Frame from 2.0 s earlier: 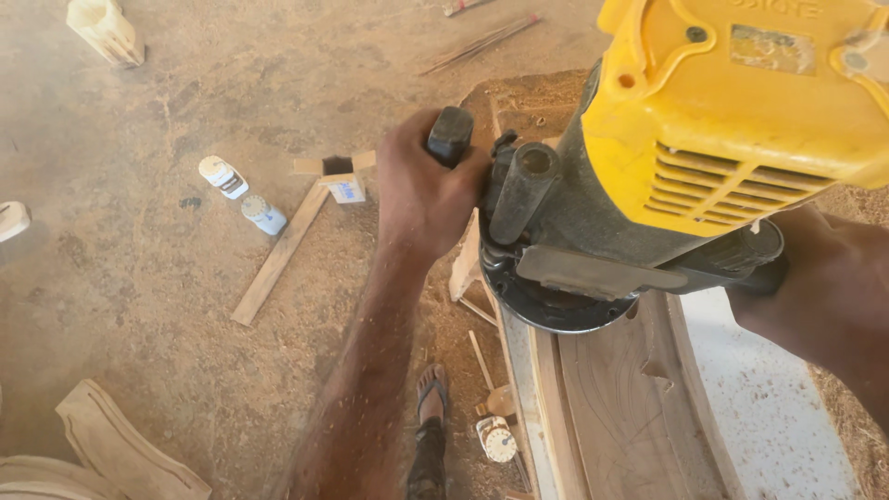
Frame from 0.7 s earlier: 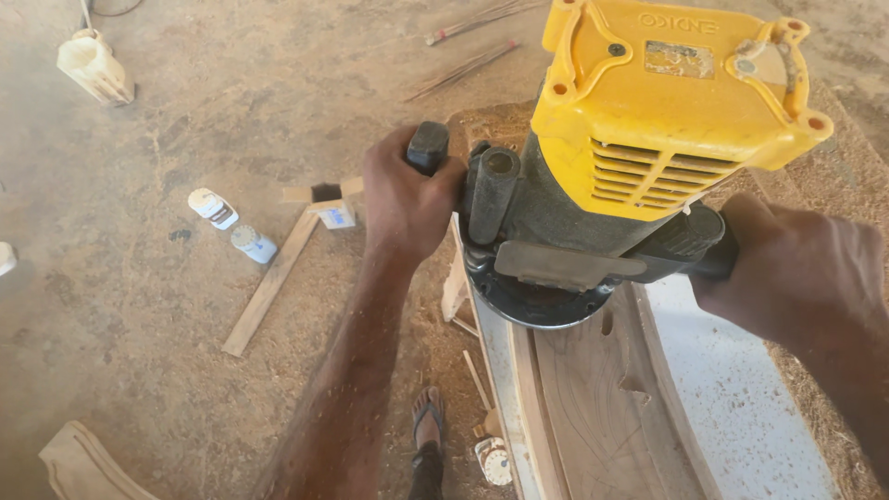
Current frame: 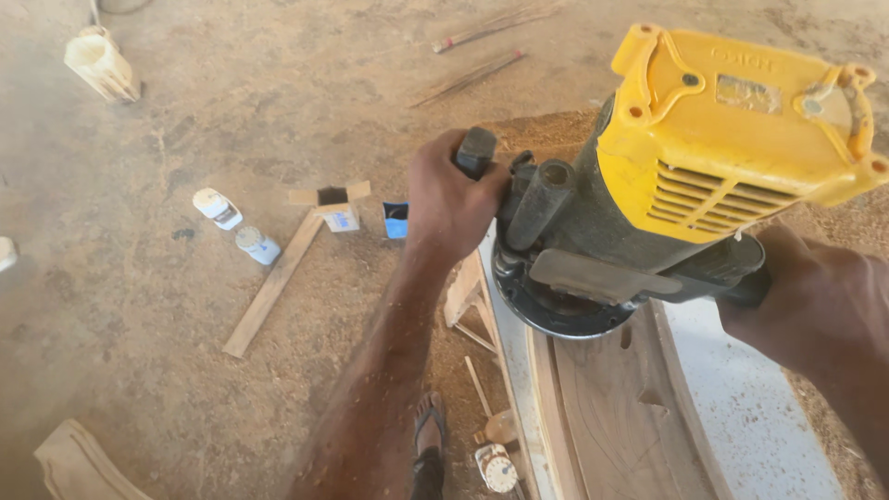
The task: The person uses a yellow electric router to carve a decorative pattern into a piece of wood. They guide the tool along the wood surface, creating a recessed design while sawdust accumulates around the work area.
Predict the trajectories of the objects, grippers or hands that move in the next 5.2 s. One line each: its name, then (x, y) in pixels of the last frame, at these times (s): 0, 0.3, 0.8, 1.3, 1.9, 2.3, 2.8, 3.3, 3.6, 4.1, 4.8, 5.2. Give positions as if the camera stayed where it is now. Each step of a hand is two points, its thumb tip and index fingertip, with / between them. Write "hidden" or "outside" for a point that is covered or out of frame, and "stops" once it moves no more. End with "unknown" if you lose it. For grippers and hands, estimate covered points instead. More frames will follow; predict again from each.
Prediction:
yellow and black electric router: (664, 192) (655, 197) (642, 213) (620, 211) (613, 210) (620, 209) (625, 208) (627, 208) (634, 207) (635, 203) (606, 185) (596, 189)
left hand: (496, 167)/(485, 161) (475, 184)/(468, 183) (450, 215)/(441, 223) (438, 217)/(432, 228) (448, 203)/(442, 211) (459, 192)/(448, 202) (468, 190)/(455, 198) (469, 186)/(458, 195) (477, 187)/(468, 191) (476, 184)/(467, 184) (460, 171)/(447, 180) (459, 173)/(451, 178)
right hand: (722, 282)/(750, 253) (715, 279)/(734, 251) (721, 267)/(706, 221) (710, 269)/(732, 247) (709, 267)/(730, 251) (710, 273)/(729, 251) (709, 278)/(729, 244) (715, 281)/(731, 247) (712, 288)/(733, 250) (715, 285)/(730, 242) (700, 265)/(726, 241) (690, 259)/(710, 248)

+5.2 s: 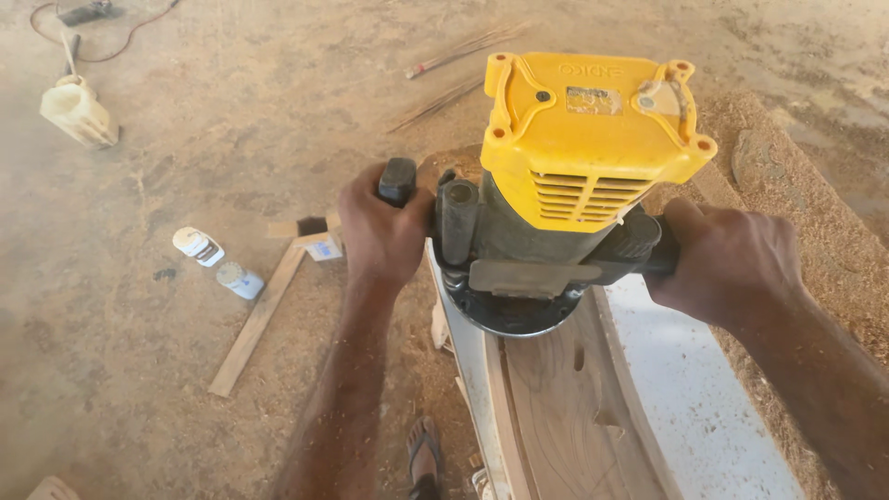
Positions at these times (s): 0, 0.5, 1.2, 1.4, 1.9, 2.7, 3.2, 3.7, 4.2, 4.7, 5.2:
yellow and black electric router: (553, 197) (567, 212) (576, 218) (568, 209) (577, 213) (565, 219) (595, 177) (611, 182) (613, 188) (633, 175) (611, 178)
left hand: (417, 191)/(411, 197) (425, 204)/(416, 209) (430, 205)/(421, 207) (425, 199)/(416, 204) (427, 199)/(420, 199) (425, 203)/(415, 204) (449, 162)/(443, 158) (457, 162)/(451, 153) (463, 162)/(454, 159) (487, 142)/(475, 145) (464, 152)/(455, 150)
right hand: (653, 258)/(671, 246) (658, 266)/(671, 242) (663, 270)/(682, 251) (660, 267)/(683, 259) (659, 269)/(685, 261) (655, 284)/(676, 268) (675, 256)/(700, 231) (689, 267)/(708, 241) (687, 279)/(716, 253) (699, 266)/(727, 237) (681, 266)/(709, 243)

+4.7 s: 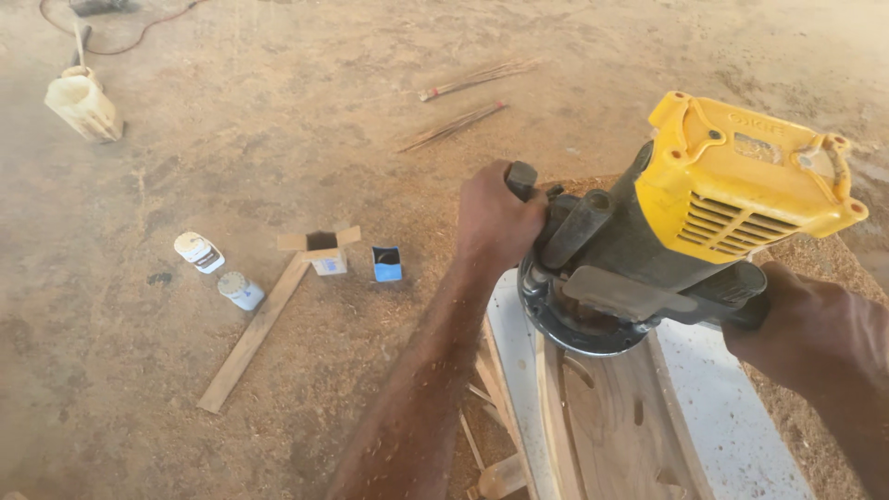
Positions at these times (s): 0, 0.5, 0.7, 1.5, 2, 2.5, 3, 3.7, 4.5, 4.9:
yellow and black electric router: (674, 229) (653, 230) (638, 232) (658, 260) (672, 230) (687, 225) (681, 231) (669, 236) stops
left hand: (537, 187)/(524, 188) (514, 195)/(504, 191) (501, 196)/(493, 189) (508, 221)/(495, 218) (528, 191)/(516, 193) (553, 184)/(538, 181) (535, 190)/(525, 190) (520, 200)/(510, 200) (513, 200)/(505, 196) (514, 199)/(506, 193)
right hand: (727, 318)/(754, 292) (711, 318)/(737, 297) (705, 316)/(728, 298) (723, 343)/(746, 316) (729, 323)/(757, 306) (742, 329)/(776, 315) (738, 331)/(766, 286) (729, 329)/(751, 296) (726, 327)/(743, 296) (728, 327)/(745, 291)

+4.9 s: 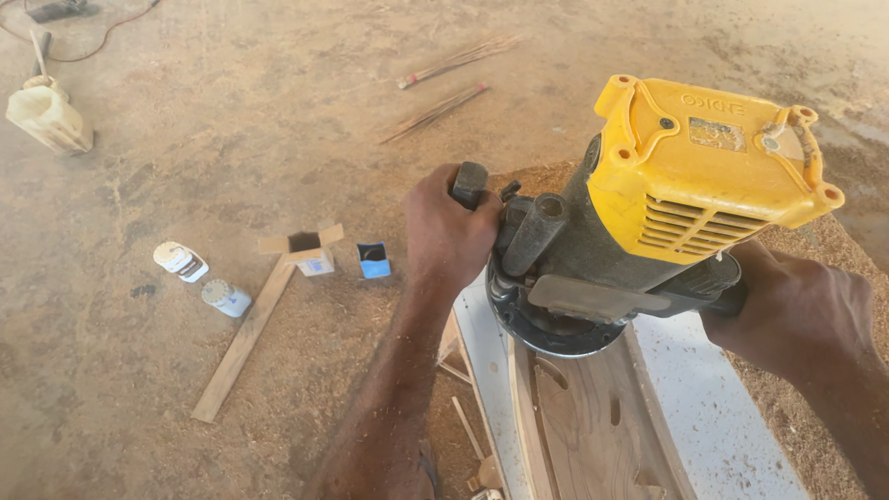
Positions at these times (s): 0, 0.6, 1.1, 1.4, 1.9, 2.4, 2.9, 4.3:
yellow and black electric router: (642, 222) (631, 230) (631, 230) (630, 228) (634, 227) (639, 226) (589, 229) (623, 255)
left hand: (484, 195)/(476, 188) (473, 202)/(464, 198) (474, 201)/(466, 196) (472, 203)/(463, 205) (476, 200)/(467, 197) (487, 193)/(479, 184) (455, 200)/(448, 202) (463, 227)/(453, 231)
right hand: (711, 310)/(728, 273) (706, 304)/(719, 273) (707, 308)/(721, 274) (708, 310)/(719, 269) (705, 311)/(720, 267) (698, 302)/(724, 275) (679, 291)/(695, 271) (706, 326)/(724, 292)

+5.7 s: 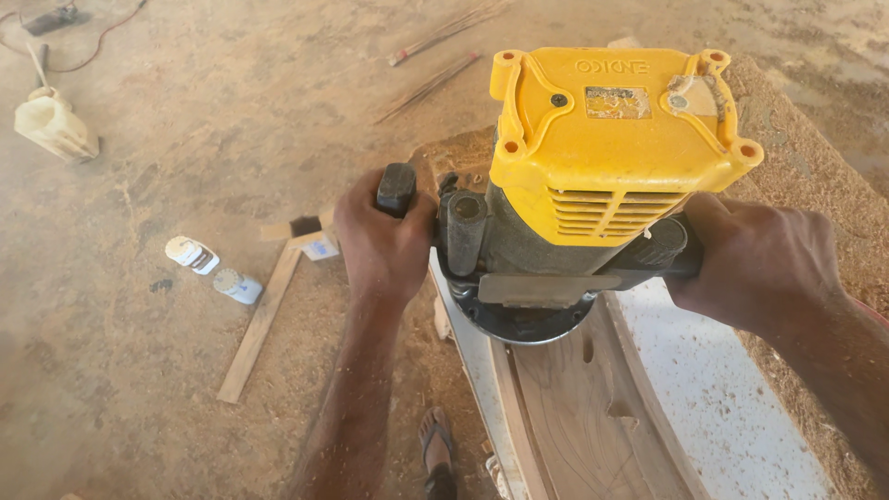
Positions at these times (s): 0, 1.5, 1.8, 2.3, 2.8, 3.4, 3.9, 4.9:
yellow and black electric router: (572, 203) (569, 215) (570, 214) (575, 213) (574, 218) (584, 220) stops
right hand: (673, 254)/(690, 233) (678, 273)/(696, 256) (675, 269)/(694, 252) (678, 265)/(701, 253) (680, 269)/(698, 258) (684, 278)/(702, 257) (680, 275)/(703, 255) (680, 268)/(701, 250)

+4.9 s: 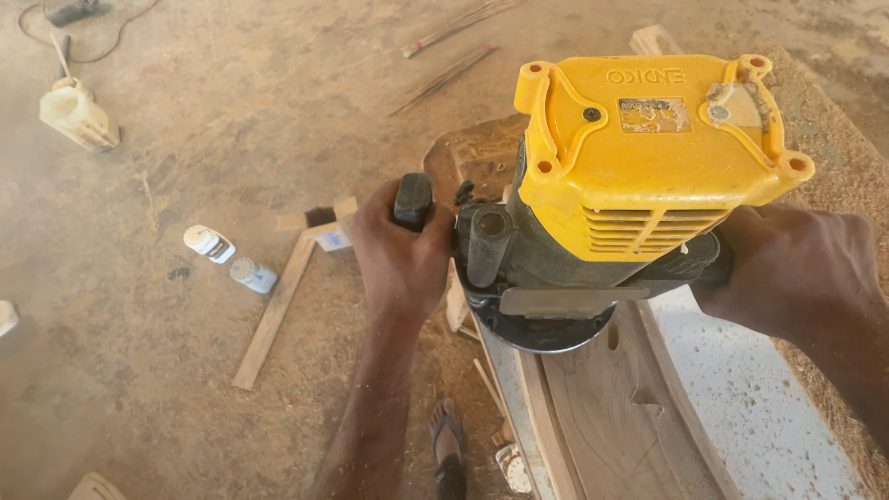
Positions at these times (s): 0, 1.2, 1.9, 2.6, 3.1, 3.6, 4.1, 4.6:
yellow and black electric router: (600, 212) (630, 195) (587, 186) (589, 166) (585, 145) (588, 150) (596, 155) (602, 159)
left hand: (437, 206)/(430, 215) (467, 179)/(458, 183) (449, 173)/(441, 174) (442, 156)/(435, 154) (432, 140)/(425, 138) (433, 146)/(425, 138) (431, 150)/(425, 143) (429, 154)/(422, 151)
right hand: (699, 263)/(720, 244) (706, 254)/(722, 219) (689, 251)/(706, 233) (677, 234)/(702, 210) (672, 215)/(693, 188) (672, 221)/(699, 197) (679, 234)/(702, 202) (686, 245)/(712, 208)

